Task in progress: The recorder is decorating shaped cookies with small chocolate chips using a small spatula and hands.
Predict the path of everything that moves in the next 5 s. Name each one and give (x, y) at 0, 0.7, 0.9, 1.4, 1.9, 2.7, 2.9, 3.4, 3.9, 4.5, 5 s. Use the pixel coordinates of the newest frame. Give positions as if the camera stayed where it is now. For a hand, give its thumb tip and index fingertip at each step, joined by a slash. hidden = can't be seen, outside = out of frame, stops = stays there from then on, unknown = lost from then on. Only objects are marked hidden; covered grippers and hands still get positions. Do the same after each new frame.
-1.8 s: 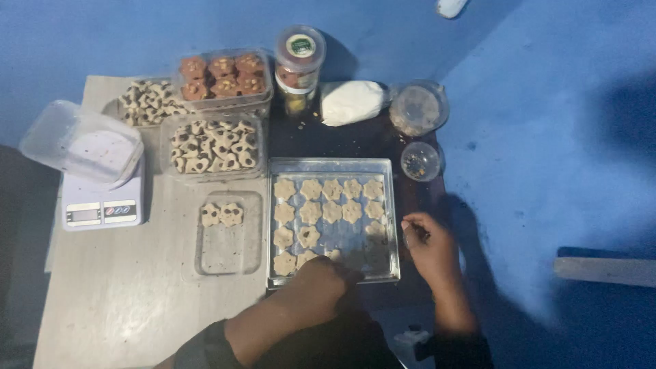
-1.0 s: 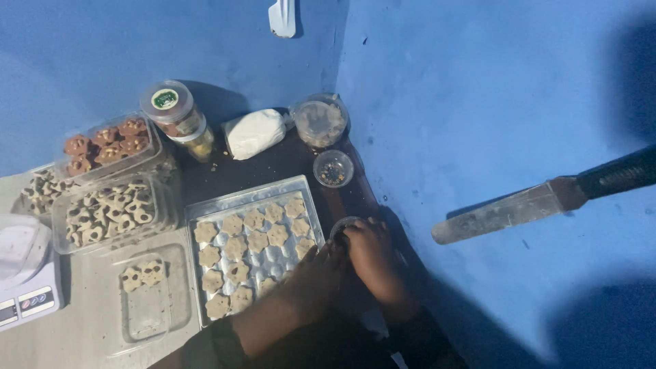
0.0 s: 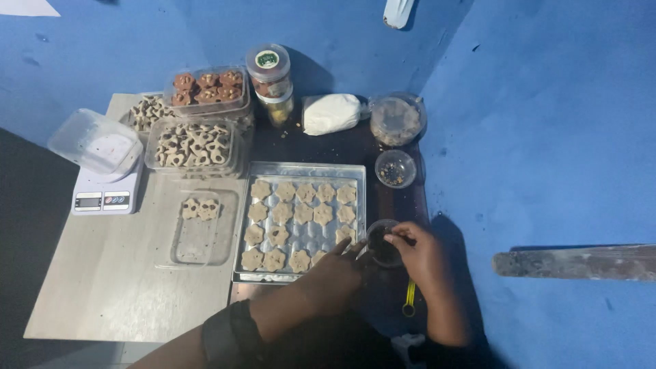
left hand: (350, 292)/(374, 265) (356, 295)/(387, 266) (356, 296)/(383, 268) (362, 296)/(388, 275) (359, 295)/(389, 274) (364, 296)/(384, 273) (361, 295)/(382, 267) (360, 295)/(384, 270) (362, 291)/(385, 270) (374, 302)/(392, 270) (368, 296)/(389, 271)
right hand: (386, 237)/(393, 230) (387, 242)/(397, 242) (386, 239)/(391, 245) (389, 239)/(394, 243) (387, 244)/(393, 240) (388, 244)/(392, 237) (393, 243)/(388, 233) (395, 248)/(394, 241) (397, 244)/(399, 245) (403, 240)/(399, 233) (400, 242)/(396, 231)

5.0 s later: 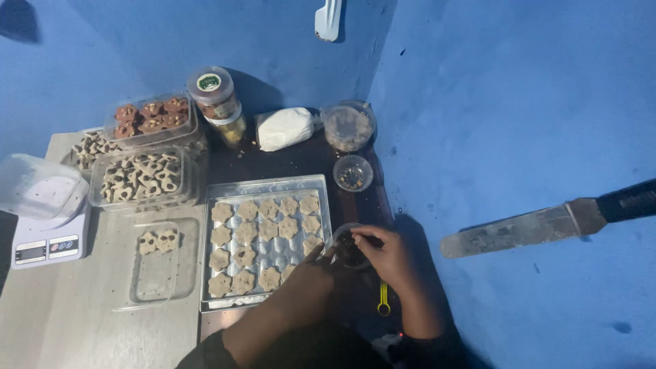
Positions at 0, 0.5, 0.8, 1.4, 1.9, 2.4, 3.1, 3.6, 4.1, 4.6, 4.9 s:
small yellow spatula: (383, 293) (383, 293) (383, 293) (383, 293) (383, 293) (383, 293) (383, 293) (383, 249) (392, 246) (306, 232) (272, 248)
left hand: (335, 297)/(351, 269) (336, 289)/(348, 272) (297, 296)/(304, 266) (223, 300)/(228, 271) (214, 303)/(223, 263) (210, 306)/(219, 271) (255, 309)/(267, 282) (358, 308)/(364, 303) (364, 317)/(374, 308) (298, 297)/(301, 288) (241, 277)/(240, 258)
right hand: (357, 239)/(353, 229) (357, 228)/(353, 231) (295, 246)/(293, 240) (251, 250)/(244, 246) (249, 255)/(247, 252) (245, 252)/(252, 247) (265, 238)/(271, 233) (382, 267)/(391, 258) (385, 275)/(397, 257) (333, 245)/(330, 236) (297, 255)/(298, 255)

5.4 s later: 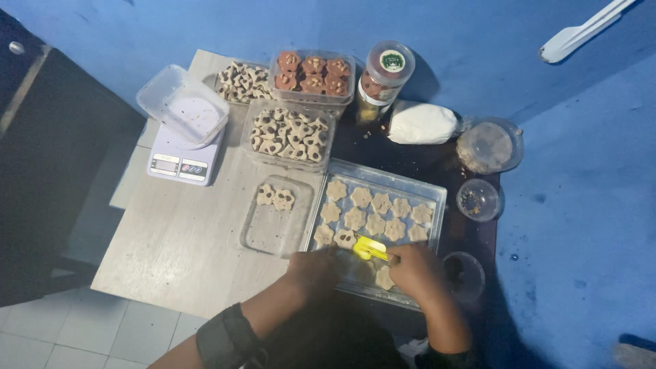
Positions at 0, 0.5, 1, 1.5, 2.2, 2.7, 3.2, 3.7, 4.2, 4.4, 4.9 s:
small yellow spatula: (376, 252) (382, 252) (317, 228) (292, 229) (296, 209) (288, 211) (288, 222) (346, 218) (511, 279) (491, 290) (496, 266)
flower-shaped cookie: (344, 239) (353, 235) (289, 212) (265, 213) (265, 207) stops
left hand: (334, 275)/(345, 266) (331, 285)/(329, 282) (300, 273)/(306, 245) (261, 257)/(260, 232) (262, 248)/(260, 239) (262, 250)/(258, 236) (267, 248)/(261, 234) (338, 282)/(351, 245) (434, 341)/(457, 329) (457, 343)/(474, 333) (482, 346)/(487, 335)
right hand: (395, 263)/(387, 260) (395, 263)/(392, 262) (336, 244)/(329, 234) (296, 238)/(299, 234) (311, 224)/(305, 211) (298, 227)/(301, 220) (298, 236)/(302, 226) (364, 249)/(363, 226) (503, 319)/(541, 291) (497, 320)/(516, 300) (489, 285)/(487, 275)

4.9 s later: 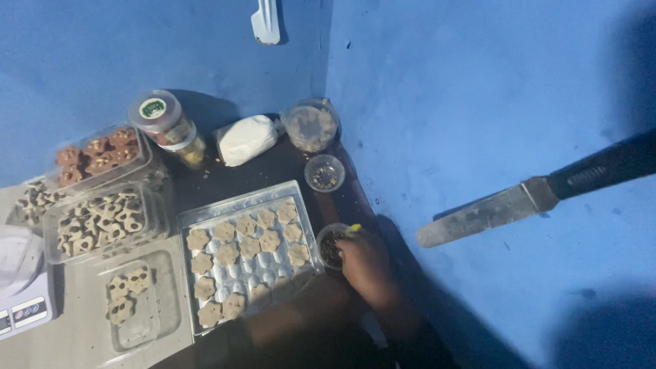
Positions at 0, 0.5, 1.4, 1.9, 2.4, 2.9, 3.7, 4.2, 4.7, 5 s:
left hand: (361, 306)/(365, 293) (338, 314)/(335, 309) (334, 317)/(332, 315) (336, 316)/(334, 310) (328, 311)/(327, 307) (333, 260)/(336, 245) (321, 258)/(315, 249) (320, 259)/(314, 252) (304, 265)/(310, 255) (304, 267)/(298, 262)
right hand: (342, 251)/(339, 243) (337, 247)/(337, 248) (340, 244)/(338, 242) (337, 245)/(333, 239) (345, 249)/(344, 243) (350, 247)/(345, 237) (327, 263)/(328, 256) (331, 257)/(328, 248) (344, 258)/(336, 254) (340, 253)/(340, 252)

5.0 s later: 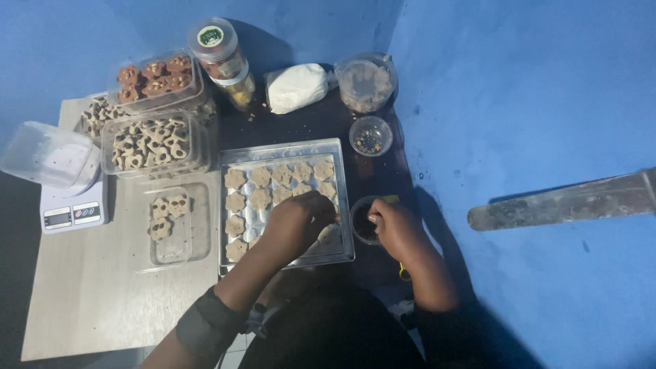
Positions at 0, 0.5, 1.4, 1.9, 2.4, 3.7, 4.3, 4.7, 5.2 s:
small yellow spatula: (398, 246) (398, 246) (398, 246) (398, 246) (398, 246) (398, 246) (398, 246) (394, 224) (408, 223)
left hand: (336, 220)/(330, 214) (355, 274)/(359, 267) (322, 278)/(322, 280) (291, 206)/(290, 200) (290, 196)/(296, 193) (287, 212)/(300, 196) (299, 233)/(305, 225) (352, 295)/(355, 288) (390, 296)/(387, 290)
right hand: (372, 216)/(372, 216) (374, 226)/(365, 218) (356, 207)/(354, 209) (309, 194)/(310, 189) (309, 192)/(306, 185) (314, 204)/(313, 204) (317, 196)/(318, 186) (413, 223)/(414, 211) (398, 260)/(412, 241)

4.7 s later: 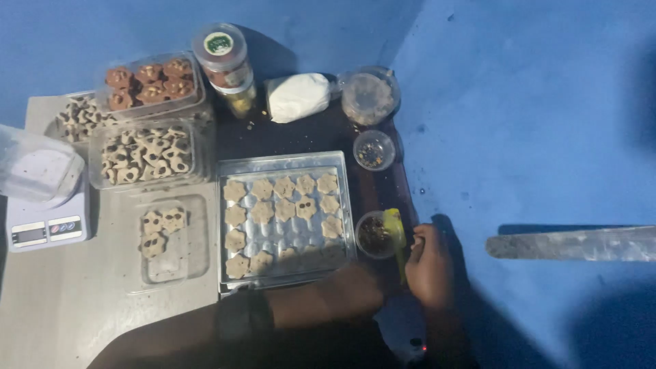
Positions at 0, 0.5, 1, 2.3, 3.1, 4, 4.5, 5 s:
small yellow spatula: (398, 241) (406, 237) (366, 207) (340, 230) (320, 239) (306, 233) (206, 230) (197, 230)
flower-shaped cookie: (305, 207) (305, 207) (305, 207) (305, 207) (280, 234) (275, 230) (178, 243) (175, 241)
left hand: (358, 312)/(360, 305) (391, 311)/(388, 304) (362, 262)/(365, 253) (258, 275)/(263, 256) (262, 265)/(260, 241) (252, 281)/(248, 274) (160, 277)/(156, 257) (181, 275)/(187, 248)
right hand: (417, 241)/(419, 229) (399, 275)/(410, 255) (394, 232)/(390, 215) (367, 237)/(362, 233) (343, 239)/(344, 245) (326, 235)/(327, 233) (212, 218)/(223, 216) (196, 216)/(206, 212)

